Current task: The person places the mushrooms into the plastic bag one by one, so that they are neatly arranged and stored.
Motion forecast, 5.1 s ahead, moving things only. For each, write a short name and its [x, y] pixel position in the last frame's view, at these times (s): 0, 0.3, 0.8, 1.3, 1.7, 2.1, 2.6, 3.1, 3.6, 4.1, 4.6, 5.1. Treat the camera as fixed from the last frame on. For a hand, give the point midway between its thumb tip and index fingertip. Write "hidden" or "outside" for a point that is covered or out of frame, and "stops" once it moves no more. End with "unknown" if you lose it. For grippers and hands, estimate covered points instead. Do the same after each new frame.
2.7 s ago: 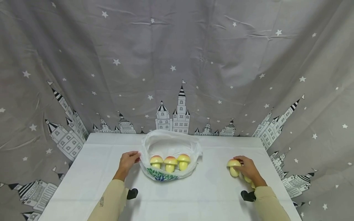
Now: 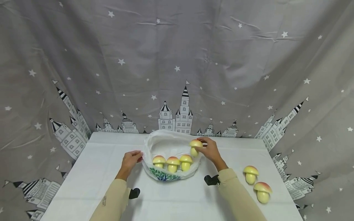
yellow mushroom with red-tinged cap: [195, 147] [187, 147] [178, 147] [170, 148] [166, 147] [163, 147] [161, 147] stops
right hand: [190, 143] [181, 143] [171, 143] [165, 144] [161, 143] [158, 143] [156, 143] [154, 147] [155, 147] [159, 145] [168, 144] [182, 146]

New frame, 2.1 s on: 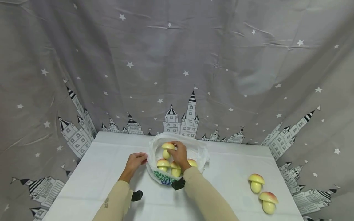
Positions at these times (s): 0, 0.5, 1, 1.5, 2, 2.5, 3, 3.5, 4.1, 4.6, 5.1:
right hand: [163, 146] [161, 146] [159, 149] [159, 150] [163, 148] [173, 148] [187, 151] [204, 154] [227, 161] [244, 169] [248, 175]

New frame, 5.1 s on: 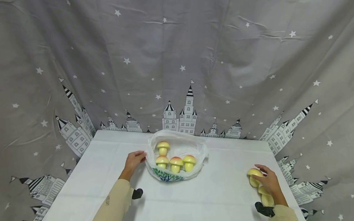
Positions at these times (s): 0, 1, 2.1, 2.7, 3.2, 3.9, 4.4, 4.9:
yellow mushroom with red-tinged cap: [254, 177] [255, 177] [237, 167] [223, 161] [214, 154] [199, 148] [191, 147] [182, 148]
right hand: [246, 169] [248, 171] [231, 162] [218, 156] [208, 149] [194, 144] [186, 143] [177, 143]

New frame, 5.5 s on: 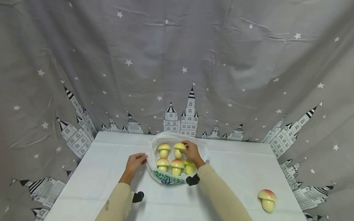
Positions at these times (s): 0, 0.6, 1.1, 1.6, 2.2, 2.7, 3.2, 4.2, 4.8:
right hand: [174, 145] [173, 148] [179, 147] [195, 148] [219, 151] [235, 159] [247, 171] [254, 189] [253, 188]

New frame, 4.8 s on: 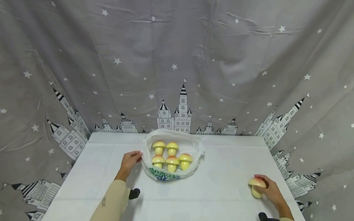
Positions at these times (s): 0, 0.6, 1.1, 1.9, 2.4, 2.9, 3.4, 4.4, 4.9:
yellow mushroom with redder cap: [257, 187] [248, 181] [240, 178] [231, 173] [220, 163] [208, 157] [200, 153] [189, 145] [187, 146]
right hand: [246, 180] [240, 175] [232, 172] [224, 166] [213, 157] [204, 152] [196, 148] [184, 141] [183, 142]

